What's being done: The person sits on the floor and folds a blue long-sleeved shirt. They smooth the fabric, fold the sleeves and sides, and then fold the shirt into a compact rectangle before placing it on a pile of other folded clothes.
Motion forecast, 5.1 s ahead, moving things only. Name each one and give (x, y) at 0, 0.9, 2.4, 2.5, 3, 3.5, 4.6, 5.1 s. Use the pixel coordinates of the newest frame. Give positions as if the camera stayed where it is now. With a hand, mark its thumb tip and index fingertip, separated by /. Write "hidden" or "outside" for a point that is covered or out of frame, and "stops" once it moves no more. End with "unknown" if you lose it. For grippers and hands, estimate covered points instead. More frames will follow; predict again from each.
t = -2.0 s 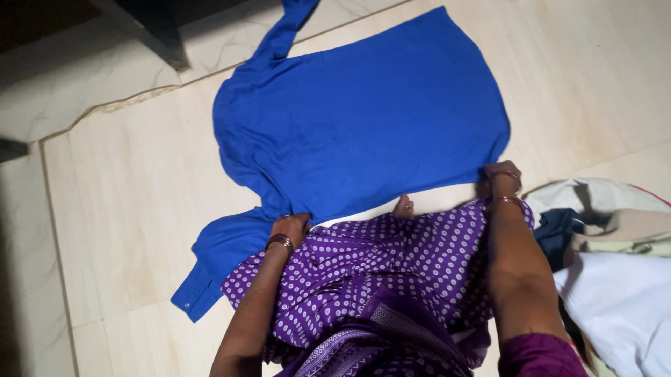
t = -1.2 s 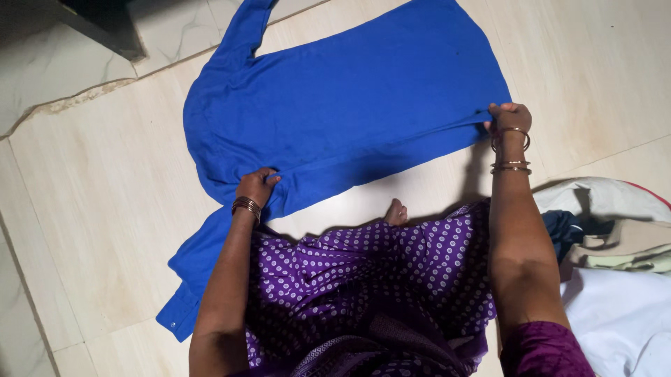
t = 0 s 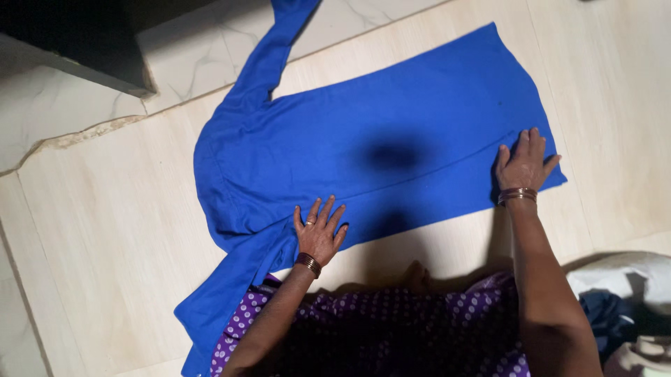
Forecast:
blue long-sleeved shirt: (372, 152) (377, 167) (356, 196) (359, 194) (369, 193) (372, 193) (380, 187) (368, 211)
left hand: (344, 222)/(340, 203) (239, 170)/(247, 156) (308, 227)/(299, 206) (308, 229)/(301, 209) (307, 231)/(306, 215) (308, 232)/(308, 215) (187, 343)/(205, 336) (80, 337)/(59, 339)
right hand: (502, 144)/(525, 128) (503, 94)/(501, 87) (374, 85)/(369, 75) (417, 94)/(414, 83) (497, 157)/(498, 157) (530, 171)/(560, 160) (441, 229)/(445, 214) (424, 260)/(428, 241)

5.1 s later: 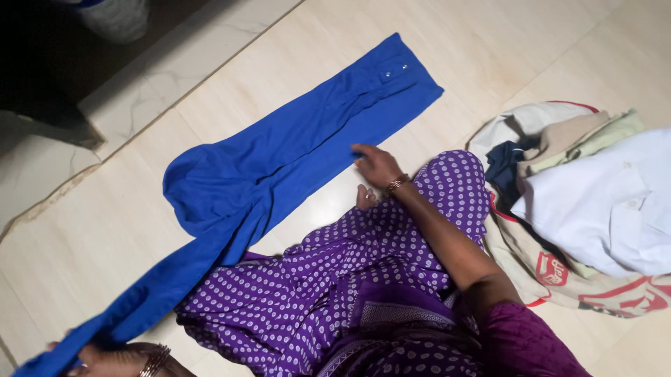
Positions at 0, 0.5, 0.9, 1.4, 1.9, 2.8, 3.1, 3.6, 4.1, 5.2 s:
blue long-sleeved shirt: (299, 147) (310, 126) (311, 124) (312, 127) (307, 135) (311, 126) (305, 128) (309, 123) (308, 129) (308, 131)
left hand: (76, 330)/(56, 342) (303, 164)/(293, 145) (264, 216)/(236, 197) (242, 199)/(234, 199) (235, 191)/(230, 192) (219, 184)/(214, 184) (222, 175)/(211, 172) (253, 204)/(247, 206) (252, 206)/(249, 206) (281, 150)/(261, 136)
right hand: (358, 164)/(355, 148) (435, 94)/(406, 99) (407, 105)/(427, 83) (424, 87)/(425, 80) (437, 81)/(446, 77) (460, 50)/(460, 39) (433, 71)/(442, 59) (385, 110)/(385, 108) (383, 143)/(382, 141) (343, 94)/(346, 72)

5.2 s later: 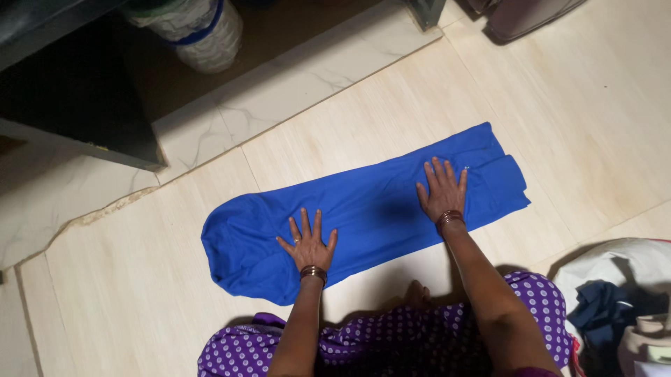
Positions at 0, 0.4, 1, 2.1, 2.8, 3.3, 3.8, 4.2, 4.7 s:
blue long-sleeved shirt: (367, 213) (364, 215) (360, 237) (393, 240) (328, 243) (330, 242) (297, 258) (301, 254) (284, 213)
left hand: (334, 230)/(317, 210) (334, 231)/(315, 212) (331, 236)/(313, 215) (254, 275)/(252, 268) (245, 287)/(243, 280) (252, 281)/(242, 276) (250, 280)/(252, 273) stops
right hand: (414, 187)/(423, 165) (418, 188)/(425, 167) (382, 217)/(379, 195) (515, 214)/(556, 199) (326, 240)/(336, 215) (402, 229)/(417, 234) (314, 246)/(322, 235) (317, 245)/(339, 216) (308, 233)/(301, 210)

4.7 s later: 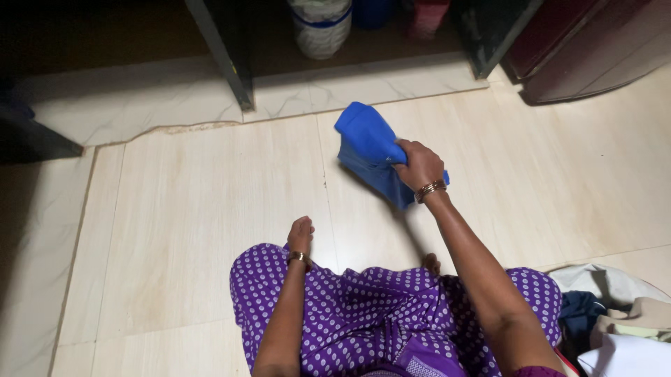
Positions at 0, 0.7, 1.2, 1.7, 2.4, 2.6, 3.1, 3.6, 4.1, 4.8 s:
blue long-sleeved shirt: (377, 152) (403, 202) (398, 193) (395, 203) (377, 207) (425, 204) outside outside (658, 343) (651, 336)
left hand: (308, 219)/(308, 216) (385, 207)/(382, 194) (395, 196)/(390, 177) (389, 203)/(384, 185) (360, 210)/(342, 202) (398, 192)/(388, 181) (657, 290)/(670, 256) outside (628, 326)/(662, 312) (621, 305)/(640, 284)
right hand: (395, 168)/(396, 148) (411, 214)/(409, 200) (395, 196)/(401, 177) (394, 200)/(400, 182) (402, 205)/(410, 207) (462, 206)/(464, 202) outside outside (658, 322)/outside outside

